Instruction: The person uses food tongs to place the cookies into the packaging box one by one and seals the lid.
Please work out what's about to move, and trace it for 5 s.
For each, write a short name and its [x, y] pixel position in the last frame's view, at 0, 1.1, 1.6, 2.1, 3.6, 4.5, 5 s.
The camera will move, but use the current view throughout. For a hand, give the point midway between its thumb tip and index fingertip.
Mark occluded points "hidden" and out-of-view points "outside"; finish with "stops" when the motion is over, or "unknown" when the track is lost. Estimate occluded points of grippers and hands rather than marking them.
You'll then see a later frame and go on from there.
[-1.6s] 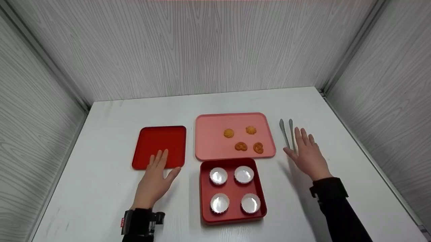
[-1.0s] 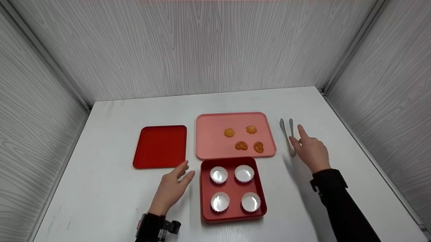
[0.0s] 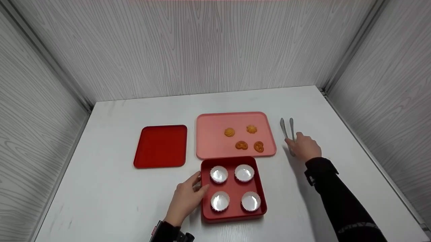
metal food tongs: [289, 136] [289, 133] [290, 130] [285, 127] [273, 154] stops
right hand: [288, 138] [290, 138] [291, 133] [285, 128] [272, 157] stops

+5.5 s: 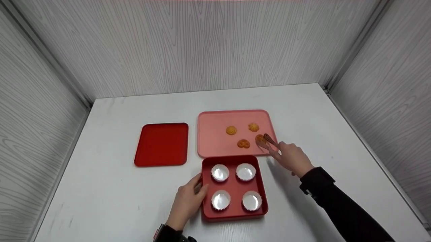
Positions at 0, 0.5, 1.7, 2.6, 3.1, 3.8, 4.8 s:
metal food tongs: [273, 147] [271, 146] [275, 144] [281, 151] [274, 147] [278, 144] [275, 145]
pretzel-shaped cookie: [261, 140] [259, 139] [266, 138] [269, 145] [261, 141] [260, 140] [257, 144]
right hand: [271, 151] [271, 150] [274, 148] [282, 154] [274, 148] [276, 144] [273, 145]

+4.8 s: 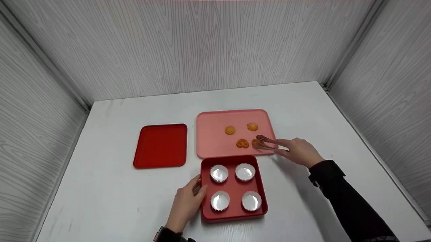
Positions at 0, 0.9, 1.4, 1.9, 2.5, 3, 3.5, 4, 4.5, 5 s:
metal food tongs: [274, 145] [274, 145] [275, 146] [275, 145] [267, 168] [264, 173] [261, 173] [262, 173] [263, 170] [267, 156]
pretzel-shaped cookie: [257, 143] [260, 141] [261, 140] [259, 139] [248, 163] [246, 170] [245, 171] [244, 178] stops
right hand: [273, 144] [274, 146] [275, 146] [277, 148] [270, 169] [266, 174] [264, 174] [264, 174] [266, 171] [269, 157]

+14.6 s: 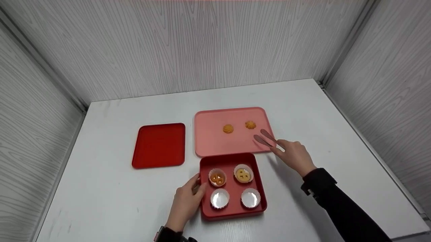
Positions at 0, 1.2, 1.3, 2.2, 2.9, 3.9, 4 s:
metal food tongs: [271, 142] [264, 134] [263, 133] [261, 126] stops
right hand: [270, 143] [265, 137] [265, 136] [262, 129] stops

